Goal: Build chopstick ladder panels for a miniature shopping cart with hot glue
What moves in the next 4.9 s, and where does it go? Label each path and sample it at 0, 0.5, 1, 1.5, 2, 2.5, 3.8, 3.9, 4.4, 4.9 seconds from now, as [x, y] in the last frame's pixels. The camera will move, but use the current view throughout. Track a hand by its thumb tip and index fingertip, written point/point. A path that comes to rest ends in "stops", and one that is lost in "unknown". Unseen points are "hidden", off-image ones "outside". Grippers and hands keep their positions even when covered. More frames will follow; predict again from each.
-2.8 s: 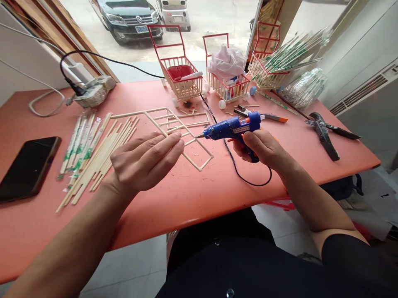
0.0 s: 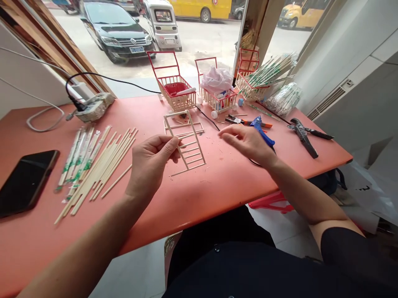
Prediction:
chopstick ladder panel: [187, 143] [192, 147] [189, 154] [190, 156] [188, 156] [194, 147] [193, 152] stops
left hand: [183, 138]/[181, 144] [190, 142]/[185, 149] [194, 147]/[188, 147] [196, 148]/[189, 149] [193, 142]/[187, 147] [190, 142]/[188, 150] [192, 145]/[187, 152] stops
right hand: [220, 133]/[220, 136] [192, 144]/[197, 146] [186, 149]/[193, 154] [187, 150]/[193, 155] [186, 150]/[194, 155] [195, 142]/[200, 147] [196, 148]/[197, 151] [196, 148]/[196, 150] [197, 144]/[196, 146] [196, 143]/[198, 149]

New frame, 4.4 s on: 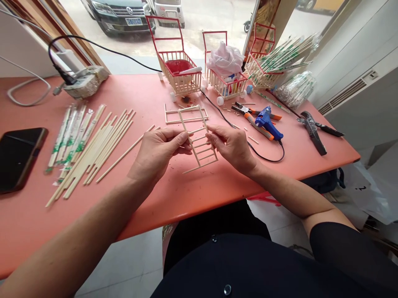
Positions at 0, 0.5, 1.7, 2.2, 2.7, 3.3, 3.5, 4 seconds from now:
chopstick ladder panel: [199, 138] [199, 139] [198, 138] [192, 133] [197, 136] stops
left hand: [200, 132]/[191, 141] [199, 131]/[191, 140] [196, 134]/[193, 139] [189, 130]/[186, 132] [196, 134]/[191, 138] stops
right hand: [201, 132]/[200, 134] [201, 131]/[201, 137] [206, 136]/[200, 136] [200, 141]/[198, 135] [202, 138]/[206, 151] [210, 131]/[203, 125] [208, 134]/[202, 122] [209, 136]/[202, 124]

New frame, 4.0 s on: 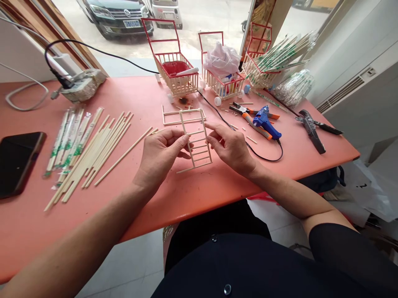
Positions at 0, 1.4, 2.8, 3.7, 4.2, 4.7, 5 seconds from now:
chopstick ladder panel: [196, 139] [196, 142] [192, 157] [195, 161] stops
left hand: [194, 136]/[191, 140] [194, 138]/[191, 143] [194, 146]/[188, 151] [151, 131]/[154, 134] [150, 140]/[151, 138] [144, 131]/[149, 132] [149, 126]/[151, 130]
right hand: [207, 136]/[200, 125] [206, 137]/[199, 128] [231, 107]/[230, 121] [218, 119]/[227, 132] [267, 129]/[268, 122] unknown

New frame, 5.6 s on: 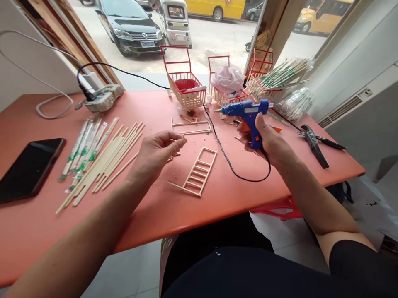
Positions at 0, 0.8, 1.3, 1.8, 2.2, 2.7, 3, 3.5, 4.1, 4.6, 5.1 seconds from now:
blue hot glue gun: [249, 113] [220, 131] [218, 132] [220, 134] [222, 134] [224, 135] [226, 136] [225, 137] [224, 137] [224, 139] [219, 152]
left hand: [188, 141]/[181, 141] [190, 144]/[188, 145] [190, 144]/[187, 145] [188, 144]/[186, 145] [189, 143]/[188, 144] [189, 143]/[190, 144] [189, 143]/[192, 144] [188, 143]/[191, 143] [187, 142]/[189, 143] [187, 140]/[186, 142] [187, 134]/[177, 134]
right hand: [261, 105]/[242, 131] [233, 134]/[226, 156] [232, 134]/[229, 160] [234, 135]/[230, 162] [234, 134]/[230, 159] [235, 135]/[230, 160] [234, 137]/[228, 160] [234, 136]/[229, 162] [235, 137]/[229, 163] [230, 141]/[226, 157] [221, 166]/[220, 154]

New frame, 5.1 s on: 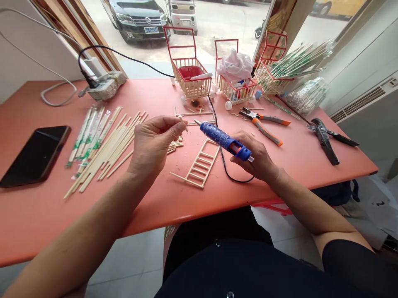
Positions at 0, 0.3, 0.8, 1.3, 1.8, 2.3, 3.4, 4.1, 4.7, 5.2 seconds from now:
blue hot glue gun: [226, 142] [225, 144] [223, 149] [223, 147] [223, 147] [223, 147] [221, 147] [220, 151] [221, 149] [217, 152]
left hand: [192, 125]/[181, 124] [190, 118]/[179, 128] [189, 117]/[181, 128] [188, 118]/[180, 129] [189, 119]/[181, 128] [185, 122]/[180, 129] [187, 118]/[180, 131] [186, 120]/[177, 131] [187, 120]/[179, 132] [189, 127]/[180, 131]
right hand: [225, 159]/[225, 147] [224, 162]/[224, 151] [226, 166]/[224, 156] [224, 162]/[227, 156] [224, 162]/[228, 157] [226, 161]/[228, 157] [224, 161]/[227, 158] [223, 167]/[225, 159] [224, 163]/[226, 157] [223, 162]/[220, 148]

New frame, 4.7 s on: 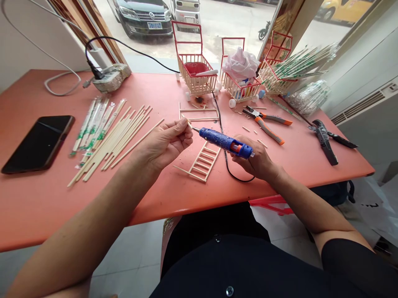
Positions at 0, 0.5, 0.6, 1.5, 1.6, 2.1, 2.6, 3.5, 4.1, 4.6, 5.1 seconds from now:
blue hot glue gun: [226, 143] [222, 147] [234, 134] [277, 125] stops
chopstick ladder panel: [205, 161] [205, 161] [205, 161] [205, 161] [205, 161] [205, 161] [205, 161] [206, 159] [202, 159] [201, 147] [206, 136]
short chopstick piece: [188, 123] [187, 125] [187, 125] [199, 134] [201, 135] [207, 140] [210, 143] [221, 127] [221, 134] [220, 133] [219, 123]
left hand: [193, 115]/[185, 126] [194, 122]/[186, 125] [193, 122]/[185, 125] [205, 135]/[198, 137] [207, 137]/[199, 138] [220, 142]/[205, 143] [223, 146]/[205, 148] [201, 149]/[197, 151] [198, 149]/[196, 153] [203, 138]/[205, 142] [210, 126]/[210, 134]
right hand: [228, 158]/[230, 153] [227, 158]/[225, 144] [236, 148]/[238, 134] [281, 127]/[285, 122] [280, 120]/[280, 116] [205, 139]/[211, 143] [203, 146]/[211, 146] [219, 128]/[224, 131] [218, 135]/[223, 135] [220, 136]/[222, 137] [224, 132]/[226, 131]

